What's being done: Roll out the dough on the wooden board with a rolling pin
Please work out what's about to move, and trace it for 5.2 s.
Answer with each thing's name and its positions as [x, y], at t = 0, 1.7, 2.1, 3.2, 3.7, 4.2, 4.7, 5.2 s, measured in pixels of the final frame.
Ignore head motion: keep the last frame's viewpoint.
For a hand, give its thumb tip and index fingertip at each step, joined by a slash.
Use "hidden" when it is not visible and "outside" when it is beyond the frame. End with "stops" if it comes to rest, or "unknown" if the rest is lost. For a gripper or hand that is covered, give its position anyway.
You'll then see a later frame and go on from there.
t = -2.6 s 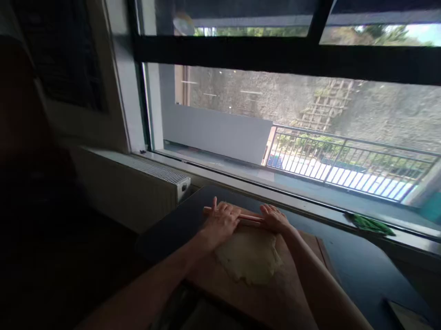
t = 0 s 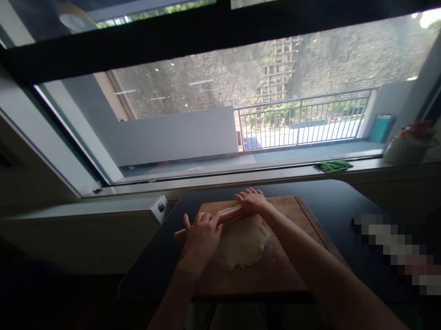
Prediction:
wooden rolling pin with red and white label: [220, 218] [226, 227] [220, 218] [274, 204] stops
flat round sheet of pale dough: [242, 241] [242, 241] [242, 241] [237, 242] [238, 247] [237, 251] stops
left hand: [221, 223]/[223, 213] [219, 233]/[224, 220] [214, 225]/[217, 214] [237, 215]/[231, 211] [241, 215]/[246, 215] [256, 222]/[261, 220] stops
right hand: [237, 198]/[239, 198] [253, 233]/[252, 213] [238, 200]/[241, 197] [286, 216]/[287, 214] stops

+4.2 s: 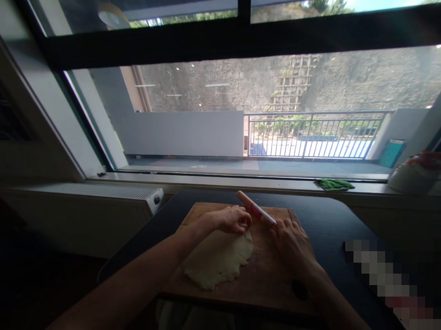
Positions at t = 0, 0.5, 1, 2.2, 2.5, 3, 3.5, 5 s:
wooden rolling pin with red and white label: [265, 215] [264, 214] [263, 214] [219, 220] [221, 242] [219, 231] [205, 232] [212, 242]
left hand: [242, 229]/[248, 228] [245, 228]/[246, 230] [246, 230]/[247, 230] [208, 227]/[211, 220] [208, 247]/[214, 236] [205, 240]/[212, 227] [175, 248]/[181, 234] [178, 258]/[195, 240]
right hand: [274, 230]/[275, 227] [275, 230]/[275, 227] [274, 230]/[275, 228] [234, 202]/[235, 201] [245, 236]/[247, 220] [237, 215]/[239, 208] [224, 201]/[226, 199] [237, 220]/[237, 213]

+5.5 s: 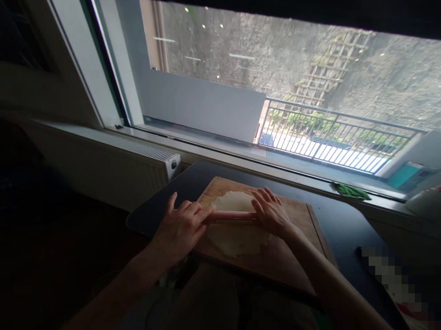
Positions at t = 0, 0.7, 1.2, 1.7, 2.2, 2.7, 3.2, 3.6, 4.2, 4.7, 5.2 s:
wooden rolling pin with red and white label: [229, 217] [230, 221] [233, 210] [232, 198] [277, 192] [281, 194] [253, 186] [234, 197] [229, 203] [231, 203] [232, 208]
left hand: [204, 222]/[216, 209] [204, 221]/[217, 208] [204, 214]/[217, 202] [207, 201]/[217, 192] [238, 191]/[229, 186] [252, 197]/[244, 196] [232, 195]/[232, 178] [213, 200]/[217, 186] [205, 206]/[213, 194] [203, 207]/[212, 194] [207, 209]/[216, 197]
right hand: [255, 199]/[252, 191] [260, 222]/[260, 207] [254, 194]/[254, 188] [254, 175]/[253, 178] [283, 201]/[286, 205] [288, 201]/[291, 203] [270, 203]/[271, 205] [249, 195]/[248, 193] [252, 185]/[251, 181] [252, 186]/[252, 183] [256, 203]/[256, 196]

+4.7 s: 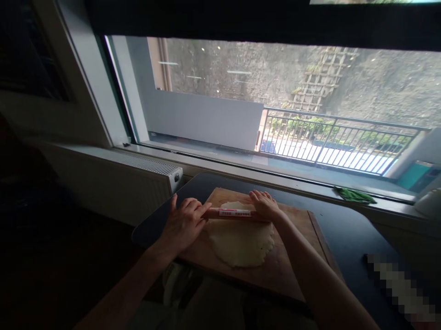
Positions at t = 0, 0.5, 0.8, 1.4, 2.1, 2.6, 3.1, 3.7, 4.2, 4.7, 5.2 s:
wooden rolling pin with red and white label: [232, 214] [232, 219] [231, 214] [233, 216] [232, 219] [231, 217] [231, 221] [229, 224] [263, 203] [281, 204] [266, 205]
left hand: [204, 218]/[212, 205] [208, 221]/[217, 208] [201, 216]/[208, 204] [205, 218]/[213, 206] [202, 220]/[212, 208] [204, 222]/[215, 209] [213, 225]/[221, 212] [219, 227]/[231, 215] [247, 200]/[246, 191] unknown
right hand: [252, 195]/[252, 192] [255, 212]/[256, 206] [254, 202]/[255, 200] [258, 193]/[257, 194] [259, 204]/[257, 202] [257, 193]/[256, 195] [258, 202]/[256, 204] [261, 216]/[263, 206] [281, 212]/[280, 210] [293, 213]/[291, 209] [283, 219]/[282, 216]

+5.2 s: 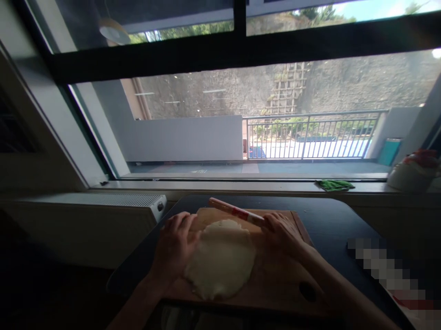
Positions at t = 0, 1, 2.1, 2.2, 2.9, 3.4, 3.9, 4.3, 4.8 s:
wooden rolling pin with red and white label: [247, 216] [211, 235] [273, 240] [275, 234] [266, 223] [266, 230] [267, 240] [269, 229] [259, 229]
left hand: [199, 232]/[199, 219] [203, 243]/[207, 231] [252, 217]/[252, 213] [257, 208]/[256, 206] [256, 206]/[255, 204] [253, 214]/[250, 208] [252, 222]/[250, 215] [256, 206]/[253, 203] [245, 213]/[245, 209]
right hand: [264, 226]/[264, 224] [231, 209]/[235, 208] [296, 254]/[296, 249] [296, 245]/[296, 238] [288, 215]/[288, 216] [287, 227]/[288, 221] [288, 233]/[289, 222] [290, 220]/[288, 218] [277, 226]/[277, 221]

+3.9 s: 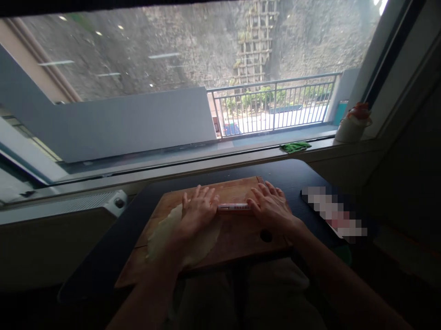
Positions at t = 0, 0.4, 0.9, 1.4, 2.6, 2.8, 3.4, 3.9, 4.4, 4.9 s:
wooden rolling pin with red and white label: [233, 207] [236, 197] [224, 199] [166, 232] [169, 242] [167, 229] [173, 219] [188, 199] [217, 182] [202, 188]
left hand: [217, 195]/[216, 189] [221, 180]/[219, 178] [208, 189]/[209, 185] [143, 248]/[150, 233] [130, 269]/[128, 250] [121, 263]/[120, 247] [124, 252]/[110, 239] [169, 213]/[168, 213] [187, 206]/[183, 205] [149, 219]/[142, 207]
right hand: [249, 196]/[252, 187] [251, 186]/[252, 184] [239, 193]/[241, 189] [191, 196]/[192, 196] [200, 224]/[201, 206] [185, 199]/[192, 193] [188, 202]/[195, 193] [202, 204]/[206, 203] [225, 190]/[226, 187] [219, 197]/[219, 195]

